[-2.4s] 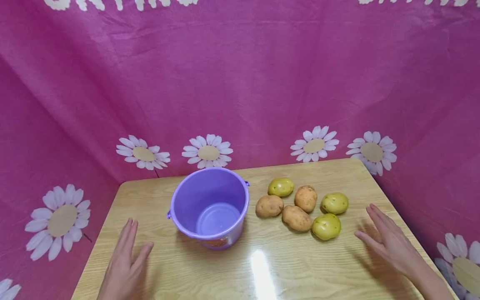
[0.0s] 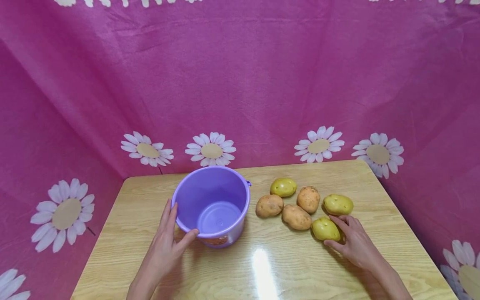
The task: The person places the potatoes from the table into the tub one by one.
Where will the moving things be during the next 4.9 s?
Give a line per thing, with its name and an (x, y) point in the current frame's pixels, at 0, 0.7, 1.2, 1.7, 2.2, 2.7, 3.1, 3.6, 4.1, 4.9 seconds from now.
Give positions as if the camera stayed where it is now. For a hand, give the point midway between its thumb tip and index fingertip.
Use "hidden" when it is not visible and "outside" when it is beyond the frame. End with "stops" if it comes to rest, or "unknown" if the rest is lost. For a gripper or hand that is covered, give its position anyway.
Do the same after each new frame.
yellow-green potato: (326, 230) (324, 230) (327, 232) (336, 224) (343, 211) (348, 202) (344, 200) (323, 195) (300, 191) (255, 189)
right hand: (326, 226) (324, 226) (325, 228) (334, 219) (339, 209) (345, 199) (341, 197) (321, 192) (299, 188) (255, 187)

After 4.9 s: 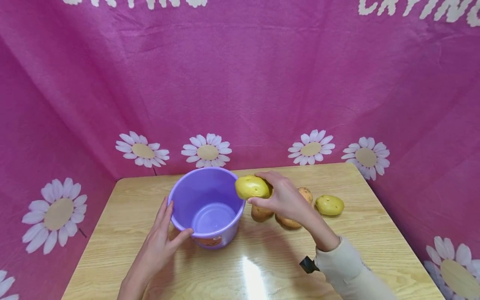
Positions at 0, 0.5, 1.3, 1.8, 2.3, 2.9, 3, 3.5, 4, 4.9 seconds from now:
yellow-green potato: (253, 188) (222, 191) (196, 206) (194, 212) (201, 216) (208, 220) stops
right hand: (253, 186) (225, 190) (202, 207) (201, 212) (200, 203) (240, 180) (249, 179) (285, 176) (312, 177) (336, 187)

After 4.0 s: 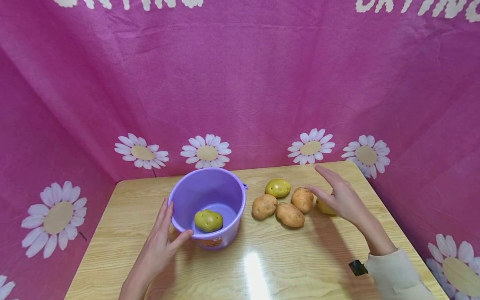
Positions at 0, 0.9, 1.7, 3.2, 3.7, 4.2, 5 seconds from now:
yellow-green potato: (325, 207) (325, 207) (325, 207) (328, 203) (327, 202) (332, 197) (344, 177)
right hand: (312, 176) (336, 186) (330, 197) (329, 200) (328, 198) (332, 194) (345, 175)

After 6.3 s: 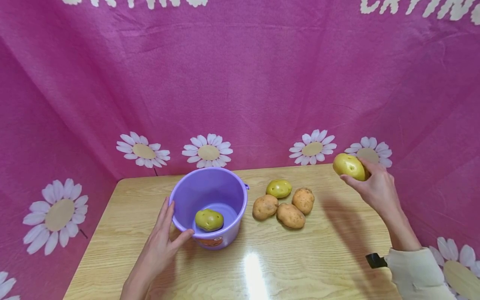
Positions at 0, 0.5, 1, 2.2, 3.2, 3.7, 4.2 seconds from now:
yellow-green potato: (349, 167) (326, 167) (301, 167) (236, 175) (218, 205) (227, 210) (227, 210)
right hand: (347, 167) (323, 166) (301, 167) (239, 173) (220, 181) (222, 182) (238, 175)

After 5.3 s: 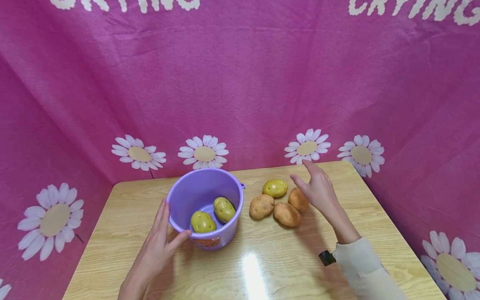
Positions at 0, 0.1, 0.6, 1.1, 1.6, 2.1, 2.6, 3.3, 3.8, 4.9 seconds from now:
brown potato: (298, 200) (298, 200) (298, 200) (298, 200) (299, 197) (298, 197) (299, 197) (299, 198) (302, 191) (311, 167)
right hand: (298, 167) (302, 167) (308, 171) (306, 184) (304, 194) (301, 193) (302, 194) (301, 195) (305, 188) (313, 164)

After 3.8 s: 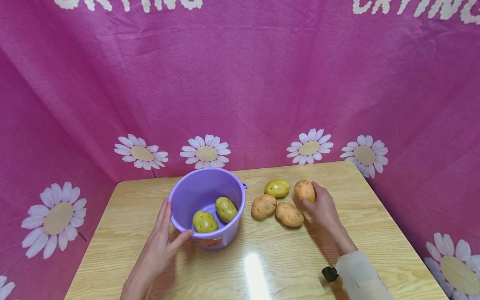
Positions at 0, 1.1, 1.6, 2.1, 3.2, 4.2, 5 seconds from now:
brown potato: (305, 192) (314, 167) (315, 167) (310, 167) (270, 169) (216, 183) (206, 209)
right hand: (307, 188) (316, 164) (316, 163) (310, 164) (272, 167) (220, 180) (208, 188)

